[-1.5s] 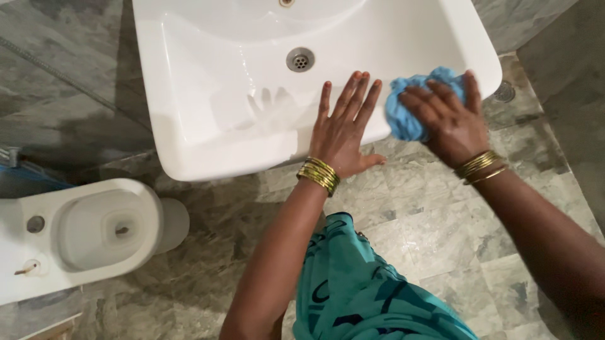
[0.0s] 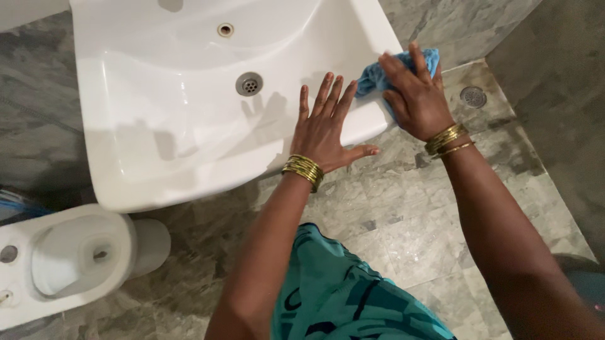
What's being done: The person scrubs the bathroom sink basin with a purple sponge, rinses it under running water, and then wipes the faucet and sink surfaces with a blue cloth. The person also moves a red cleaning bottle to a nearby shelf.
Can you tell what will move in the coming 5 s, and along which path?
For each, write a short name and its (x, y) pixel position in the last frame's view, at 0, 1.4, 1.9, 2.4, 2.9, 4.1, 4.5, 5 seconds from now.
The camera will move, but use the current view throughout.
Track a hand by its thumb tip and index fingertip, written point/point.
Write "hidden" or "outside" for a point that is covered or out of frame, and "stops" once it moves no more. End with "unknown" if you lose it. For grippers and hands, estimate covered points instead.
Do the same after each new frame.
blue cloth: (397, 76) (376, 55) (375, 10) outside outside outside outside outside
left hand: (379, 157)/(354, 80) (408, 100)/(369, 54) (405, 40)/(380, 10) outside outside (405, 3)/outside outside outside
right hand: (385, 94)/(385, 61) (377, 65)/(394, 50) (377, 25)/(393, 3) outside outside outside/(372, 7) outside outside

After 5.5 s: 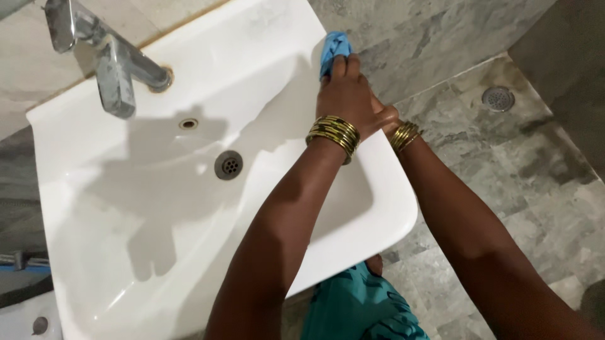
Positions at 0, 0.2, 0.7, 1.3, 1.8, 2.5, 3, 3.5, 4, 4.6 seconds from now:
blue cloth: (336, 50) (353, 76) (379, 127) (415, 200) (400, 241) (361, 188) (351, 209) (307, 243) (262, 251) (201, 278)
left hand: (396, 112)/(355, 81) (414, 139)/(371, 115) (423, 149)/(390, 92) (417, 194)/(414, 174) (374, 249)/(386, 240) (321, 228)/(328, 226) (311, 230)/(334, 208) (291, 250)/(306, 233) (261, 258)/(277, 226) (224, 269)/(230, 234)
right hand: (357, 77)/(341, 74) (374, 106)/(356, 102) (381, 175)/(363, 173) (443, 219)/(384, 189) (443, 249)/(383, 213) (360, 225)/(355, 198) (353, 221)/(317, 232) (303, 257)/(264, 287) (259, 269)/(210, 294) (197, 310)/(150, 324)

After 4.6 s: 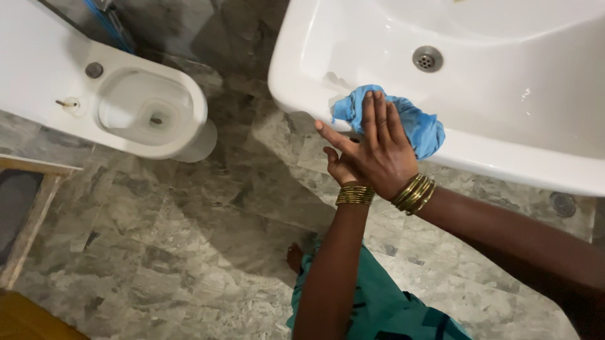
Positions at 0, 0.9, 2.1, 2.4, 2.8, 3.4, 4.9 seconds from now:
blue cloth: (389, 120) (300, 89) (269, 95) (276, 102) (295, 100) (305, 53) outside
left hand: (325, 145)/(350, 121) (262, 119)/(284, 92) (257, 89)/(287, 80) (277, 87)/(299, 74) (302, 95)/(319, 90) (317, 53)/(327, 50) outside
right hand: (335, 148)/(318, 123) (263, 108)/(223, 92) (250, 97)/(252, 88) (253, 92)/(262, 86) (258, 63)/(272, 70) (270, 13)/(282, 15) outside

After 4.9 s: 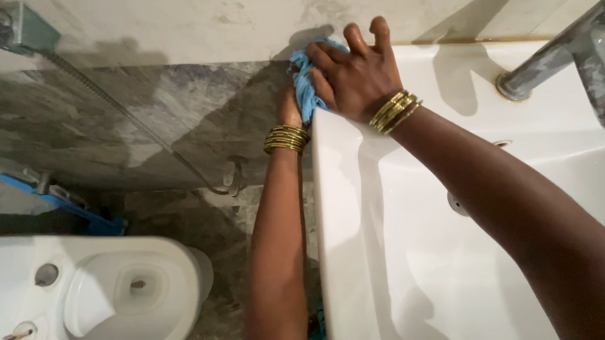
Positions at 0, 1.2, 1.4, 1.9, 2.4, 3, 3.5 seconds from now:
blue cloth: (310, 77) (330, 139) (337, 160) (333, 197) (342, 276) (371, 334) outside
left hand: (293, 77)/(310, 77) (321, 132)/(313, 126) (325, 152)/(313, 140) (325, 189)/(312, 172) (328, 270)/(318, 245) (356, 320)/(340, 316) outside/(345, 315)
right hand: (314, 74)/(316, 48) (350, 152)/(337, 126) (354, 166)/(342, 143) (350, 204)/(341, 188) (359, 281)/(357, 270) (382, 316)/(381, 308) outside/(370, 331)

